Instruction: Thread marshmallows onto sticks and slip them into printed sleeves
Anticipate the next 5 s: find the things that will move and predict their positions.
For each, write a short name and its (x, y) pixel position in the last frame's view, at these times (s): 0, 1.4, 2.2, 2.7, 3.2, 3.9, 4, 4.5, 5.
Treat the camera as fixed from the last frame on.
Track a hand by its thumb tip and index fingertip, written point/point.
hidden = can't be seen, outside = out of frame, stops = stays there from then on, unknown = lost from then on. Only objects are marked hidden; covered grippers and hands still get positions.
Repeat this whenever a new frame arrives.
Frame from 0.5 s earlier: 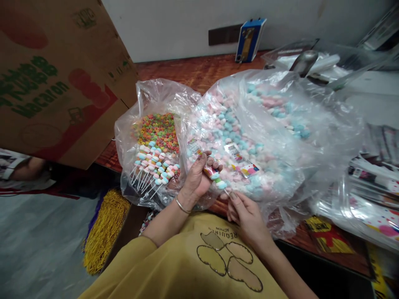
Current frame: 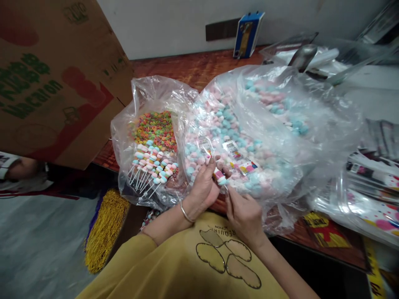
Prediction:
pastel marshmallow skewer: (216, 172) (213, 163) (223, 157) (222, 164) (225, 167) (236, 168) (243, 174) (238, 172) (263, 214)
clear printed sleeve: (209, 160) (213, 161) (224, 158) (222, 163) (224, 166) (236, 165) (243, 171) (238, 169) (263, 214)
left hand: (215, 155)/(218, 158) (228, 165)/(227, 161) (236, 177)/(233, 185) (235, 177)/(235, 176) (238, 180)/(236, 179) (247, 186)/(236, 184) (251, 190)/(240, 187) (245, 186)/(237, 184) (240, 206)/(243, 211)
right hand: (228, 195)/(223, 190) (228, 190)/(222, 194) (234, 188)/(228, 189) (237, 182)/(235, 189) (235, 183)/(232, 188) (302, 226)/(294, 222) (304, 227)/(299, 225) (317, 241)/(314, 246) (288, 211)/(287, 222)

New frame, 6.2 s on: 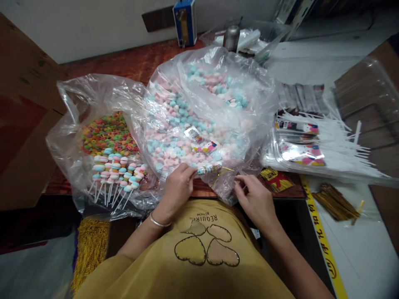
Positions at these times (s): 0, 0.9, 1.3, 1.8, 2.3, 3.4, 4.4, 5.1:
pastel marshmallow skewer: (206, 169) (198, 163) (202, 169) (212, 170) (219, 161) (210, 154) (209, 154) (193, 168)
clear printed sleeve: (208, 169) (200, 162) (204, 169) (212, 170) (220, 160) (211, 152) (210, 153) (192, 166)
gold twist tie: (227, 169) (228, 167) (228, 166) (217, 165) (212, 168) (207, 169) (207, 170) (197, 185)
left hand: (192, 173)/(198, 172) (184, 169)/(189, 169) (184, 173)/(191, 172) (202, 175)/(207, 173) (205, 173)/(209, 162) (211, 167)/(206, 171) (208, 164)/(205, 165) (196, 168)/(211, 172)
right hand: (237, 182)/(234, 180) (217, 173)/(218, 178) (232, 167)/(229, 167) (222, 172)/(217, 168) (215, 171)/(210, 169) (212, 169)/(213, 162) (208, 168)/(210, 170) (204, 182)/(202, 188)

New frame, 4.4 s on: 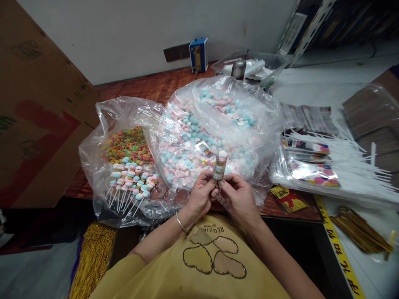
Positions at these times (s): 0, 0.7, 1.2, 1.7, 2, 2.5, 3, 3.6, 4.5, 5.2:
pastel marshmallow skewer: (219, 168) (205, 180) (178, 196) (115, 258) hidden hidden hidden hidden hidden hidden
clear printed sleeve: (220, 166) (204, 178) (178, 195) (115, 255) hidden hidden hidden hidden hidden hidden
gold twist tie: (217, 183) (208, 197) hidden hidden hidden hidden hidden hidden hidden hidden
clear printed sleeve: (206, 154) (206, 154) (206, 154) (206, 154) (209, 155) (213, 157) (211, 151) (212, 162) (202, 164) (197, 165)
left hand: (218, 177)/(215, 178) (208, 180)/(221, 185) (179, 187)/(191, 190) (118, 264)/(109, 259) (164, 227)/(170, 214) (216, 187)/(221, 183) (218, 176)/(221, 174) (210, 160)/(211, 161) (193, 159)/(193, 167) (196, 160)/(193, 166)
right hand: (218, 180)/(219, 183) (215, 194)/(213, 199) (181, 193)/(183, 199) (193, 184)/(188, 185) (217, 157)/(220, 153) (225, 155)/(221, 153) (225, 157)/(222, 158) (217, 164)/(222, 174) (211, 171)/(209, 164) (207, 173)/(205, 174)

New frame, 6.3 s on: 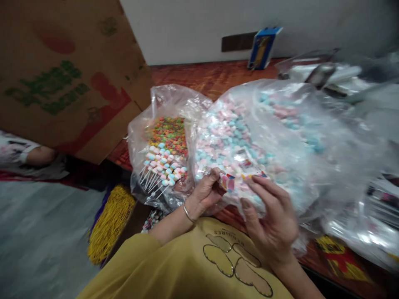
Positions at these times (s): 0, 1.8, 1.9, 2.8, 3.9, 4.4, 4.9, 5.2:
clear printed sleeve: (219, 179) (175, 172) (175, 172) (182, 172) (188, 172) (190, 171) (197, 169) (198, 169)
pastel marshmallow skewer: hidden (201, 181) (203, 182) (213, 188) (215, 189) (215, 188) (213, 190) (213, 187)
left hand: (219, 169)/(217, 176) (173, 165)/(175, 173) (175, 165)/(176, 173) (179, 170)/(178, 170) (191, 169)/(189, 168) (195, 168)/(196, 168) (202, 164)/(203, 161) (202, 161)/(203, 163)
right hand: (243, 198)/(246, 183) (228, 205)/(220, 200) (230, 205)/(221, 200) (247, 217)/(237, 206) (250, 215)/(242, 210) (245, 208)/(242, 217) (236, 207)/(230, 217) (231, 212)/(227, 211)

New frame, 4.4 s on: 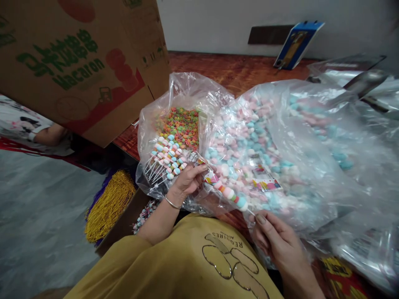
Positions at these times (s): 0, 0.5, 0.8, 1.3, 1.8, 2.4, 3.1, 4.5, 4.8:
clear printed sleeve: (203, 168) (210, 167) (212, 167) (215, 165) (217, 164) (220, 164) (230, 164) stops
pastel marshmallow skewer: (226, 190) (224, 191) (225, 188) (227, 185) (228, 183) (230, 182) (237, 180) stops
left hand: (209, 166)/(208, 166) (217, 163)/(218, 159) (219, 159)/(218, 162) (216, 157)/(223, 167) (221, 158)/(226, 169) (230, 166)/(229, 164) (232, 168)/(236, 167) (227, 155)/(232, 164) (226, 155)/(230, 160)
right hand: (257, 216)/(250, 224) (247, 213)/(238, 222) (240, 217)/(235, 215) (243, 209)/(234, 219) (238, 211)/(235, 209) (240, 207)/(235, 206) (247, 200)/(238, 205) (246, 206)/(242, 196) (248, 207)/(244, 201)

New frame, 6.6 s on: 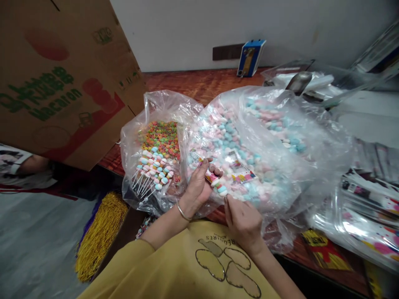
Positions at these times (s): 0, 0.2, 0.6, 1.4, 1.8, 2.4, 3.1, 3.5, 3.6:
pastel marshmallow skewer: (215, 181) (216, 180) (213, 179) (212, 178) (212, 178) (211, 177) (212, 176) (209, 175) (209, 174)
right hand: (225, 201)/(223, 201) (228, 192)/(224, 201) (229, 202)/(226, 203) (228, 200)/(224, 200) (225, 197)/(222, 203) (222, 197)/(218, 206) (227, 191)/(223, 200) (223, 200)/(220, 201) (224, 200)/(220, 199)

